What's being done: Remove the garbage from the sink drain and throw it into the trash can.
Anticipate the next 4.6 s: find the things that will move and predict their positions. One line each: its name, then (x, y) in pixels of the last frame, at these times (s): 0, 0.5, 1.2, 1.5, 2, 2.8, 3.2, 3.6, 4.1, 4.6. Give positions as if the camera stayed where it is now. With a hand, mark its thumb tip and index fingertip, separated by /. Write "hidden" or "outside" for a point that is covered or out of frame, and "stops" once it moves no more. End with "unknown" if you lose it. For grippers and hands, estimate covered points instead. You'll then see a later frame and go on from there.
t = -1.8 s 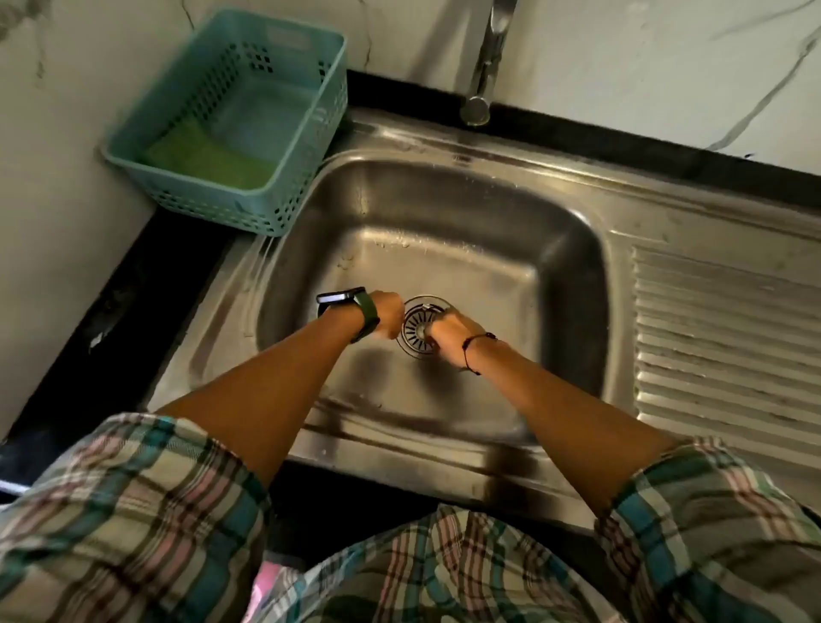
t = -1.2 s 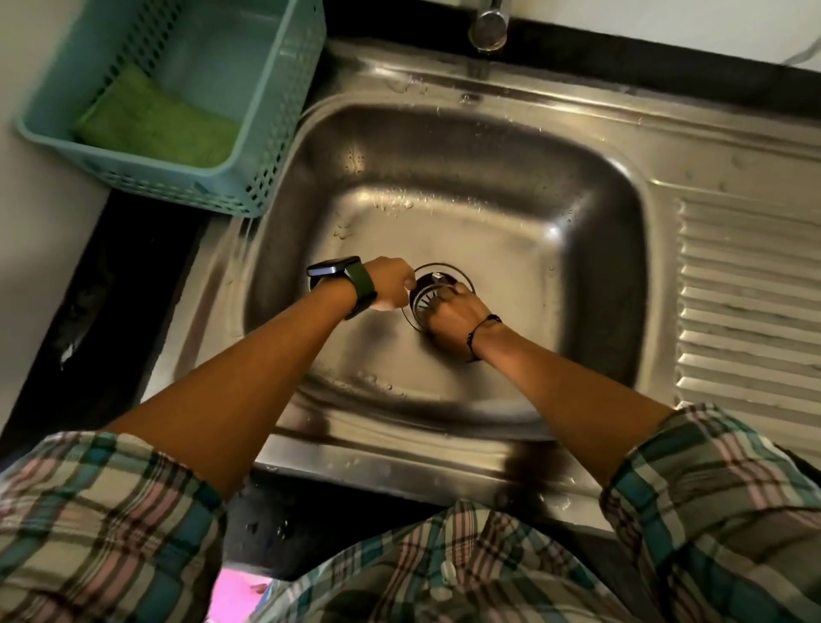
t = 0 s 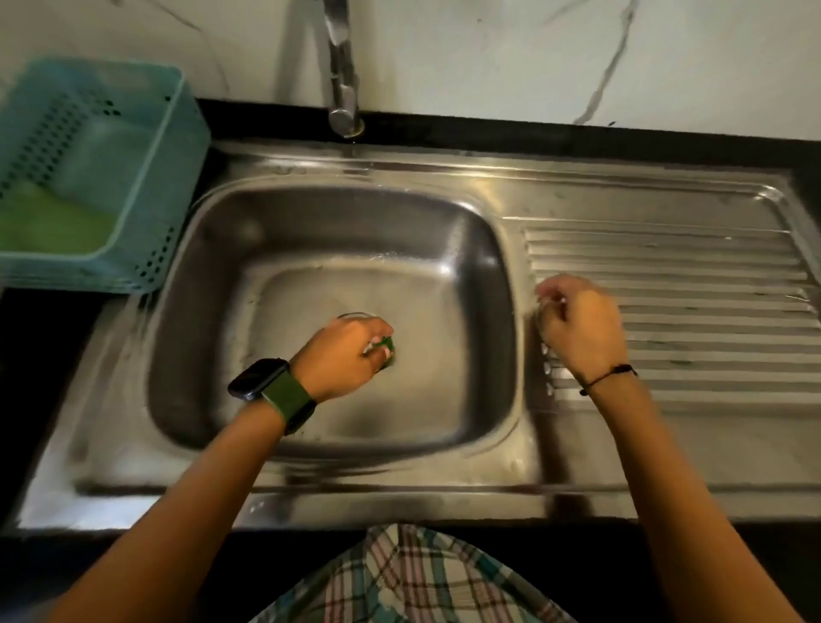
round metal sink strainer: (544, 321) (570, 322) stops
bunch of crumpled wrapper scraps: (382, 349) (321, 340) (322, 341) (287, 321) (253, 322) (273, 321) (265, 313) (256, 309) (280, 309) (274, 295)
left hand: (387, 345)/(392, 336) (319, 345)/(324, 331) (351, 336)/(349, 318) (313, 327)/(314, 331) (294, 321)/(285, 332) (304, 332)/(305, 327) (295, 320)/(295, 318) (285, 320)/(294, 318) (313, 324)/(314, 320) (308, 316)/(313, 304)
right hand: (553, 302)/(538, 291) (381, 355)/(370, 337) (355, 325)/(349, 324) (345, 307)/(342, 309) (360, 353)/(353, 329) (315, 317)/(320, 322) (328, 307)/(321, 304) (359, 342)/(345, 328) (337, 284)/(346, 291) (321, 288)/(328, 292)

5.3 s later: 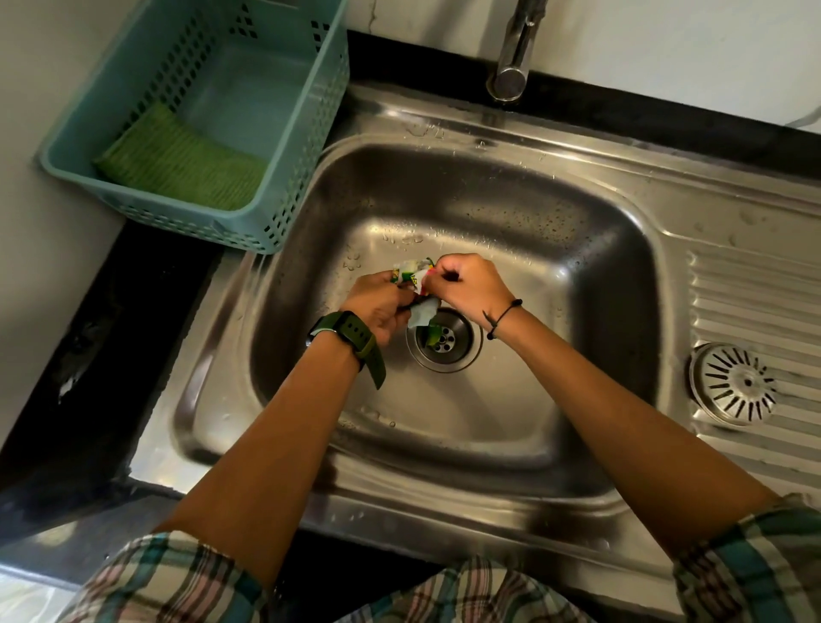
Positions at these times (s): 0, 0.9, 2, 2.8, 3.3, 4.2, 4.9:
bunch of crumpled wrapper scraps: (418, 293) (393, 299) (412, 293) (404, 302) (355, 339) outside outside
left hand: (418, 293)/(424, 276) (395, 301)/(394, 292) (416, 295)/(417, 287) (404, 311)/(409, 292) (370, 340)/(372, 323) outside outside
right hand: (423, 274)/(426, 288) (434, 323)/(435, 323) (425, 278)/(419, 277) (419, 307)/(417, 283) (366, 332)/(360, 333) outside outside

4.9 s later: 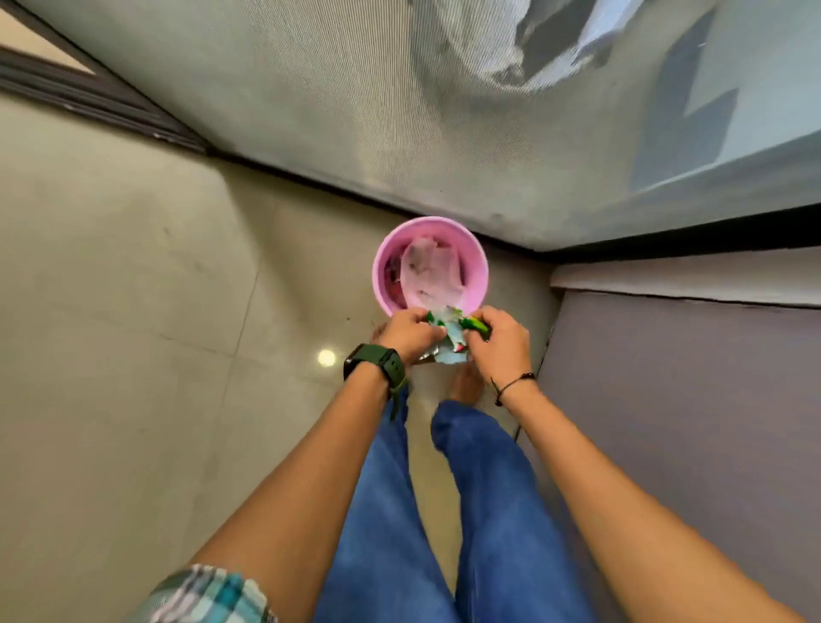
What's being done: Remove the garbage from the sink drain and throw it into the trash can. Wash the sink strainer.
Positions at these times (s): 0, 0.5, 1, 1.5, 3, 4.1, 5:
bunch of crumpled wrapper scraps: (452, 333) (430, 278) (431, 273) hidden hidden hidden hidden
left hand: (442, 339)/(448, 333) (428, 262)/(427, 262) (425, 247)/(428, 249) (629, 280)/(645, 302) unknown
right hand: (471, 334)/(467, 326) (443, 273)/(441, 270) (447, 272)/(442, 256) (668, 329)/(647, 298) outside unknown

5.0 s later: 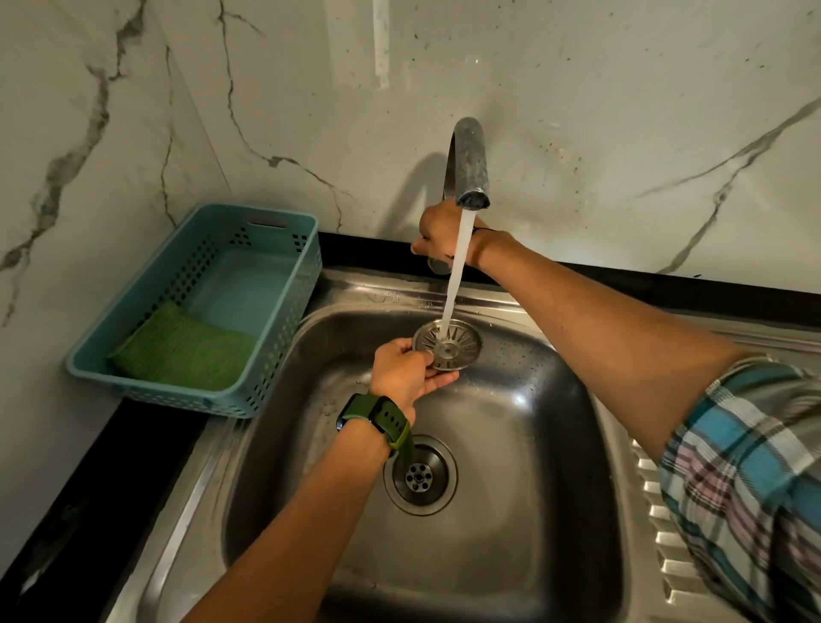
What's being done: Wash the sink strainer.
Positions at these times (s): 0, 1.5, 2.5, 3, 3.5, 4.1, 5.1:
round metal sink strainer: (446, 344) (439, 349) (444, 354) (433, 350) (431, 355) (432, 361) (444, 355)
left hand: (431, 353)/(435, 344) (429, 341)/(434, 339) (424, 330)/(435, 332) (408, 331)/(423, 343) (420, 346)/(437, 339) (414, 356)/(431, 347) (421, 358)/(425, 348)
right hand: (414, 240)/(441, 248) (453, 386)/(426, 366) (461, 392)/(431, 347) (447, 340)/(446, 321) (425, 368)/(413, 328) (415, 369)/(413, 328) (457, 344)/(449, 344)

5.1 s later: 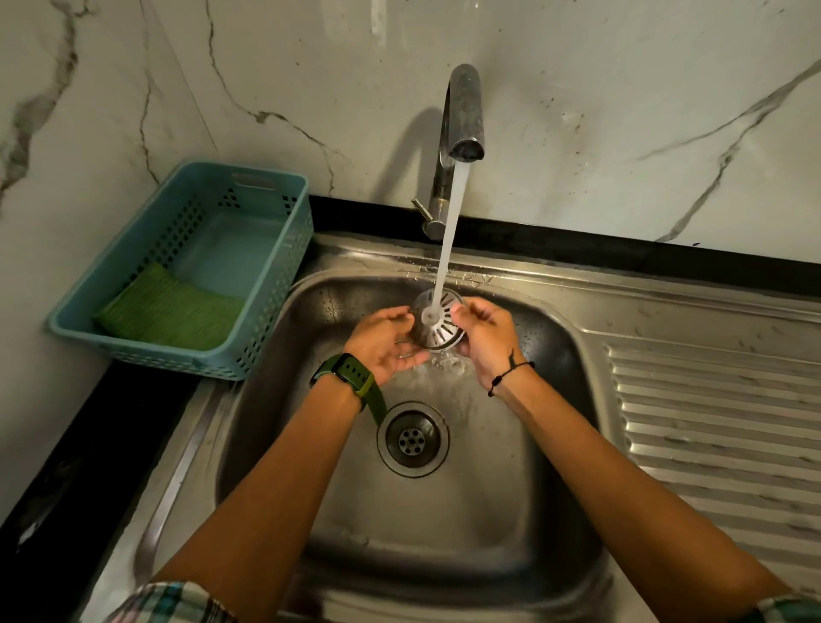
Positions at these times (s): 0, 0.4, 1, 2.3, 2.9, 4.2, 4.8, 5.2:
round metal sink strainer: (436, 319) (396, 345) (397, 407) (414, 440) stops
left hand: (414, 323)/(418, 314) (387, 349)/(386, 343) (392, 407)/(396, 413) (419, 418)/(429, 416) (385, 356)/(404, 353) (348, 352)/(365, 356) (427, 339)/(442, 336) (422, 364)/(436, 357)
right hand: (450, 309)/(442, 310) (436, 340)/(427, 340) (438, 355)/(423, 362) (438, 363)/(419, 372) (433, 356)/(407, 355) (431, 357)/(401, 345) (428, 205)/(440, 218) (424, 198)/(444, 216)

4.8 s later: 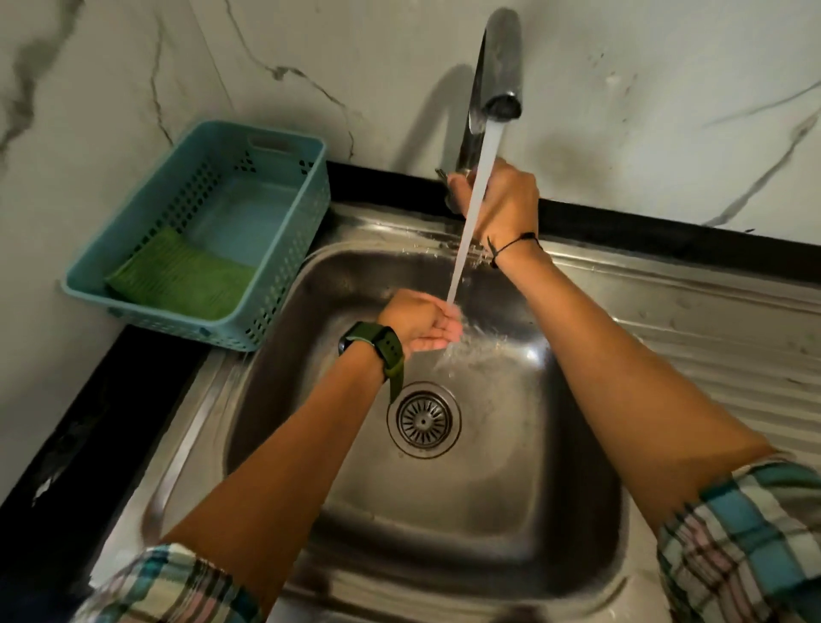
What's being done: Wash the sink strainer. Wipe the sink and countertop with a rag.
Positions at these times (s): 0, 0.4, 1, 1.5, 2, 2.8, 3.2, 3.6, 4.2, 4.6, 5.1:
chrome faucet lever: (446, 182) (455, 182) (464, 177) stops
green rag: (177, 276) (177, 276) (177, 276) (177, 276) (147, 271) (159, 268) (145, 181) (307, 338) (318, 447) (254, 566) (190, 478)
left hand: (443, 319)/(459, 317) (437, 345)/(452, 339) (381, 339)/(385, 317) (348, 403)/(345, 355) (287, 403)/(291, 360) (277, 438)/(285, 395) (274, 470)/(288, 424) (234, 415)/(276, 408) (224, 542)/(230, 481) (168, 585)/(179, 506) (107, 590)/(111, 504)
right hand: (452, 175)/(465, 190) (449, 168)/(469, 188) (456, 250)/(446, 256) (355, 273)/(343, 272) (158, 288)/(179, 291) (160, 269)/(177, 268) (164, 163)/(164, 157) (325, 281)/(284, 293) (348, 468)/(298, 398) outside/(231, 575) (163, 551)/(137, 487)

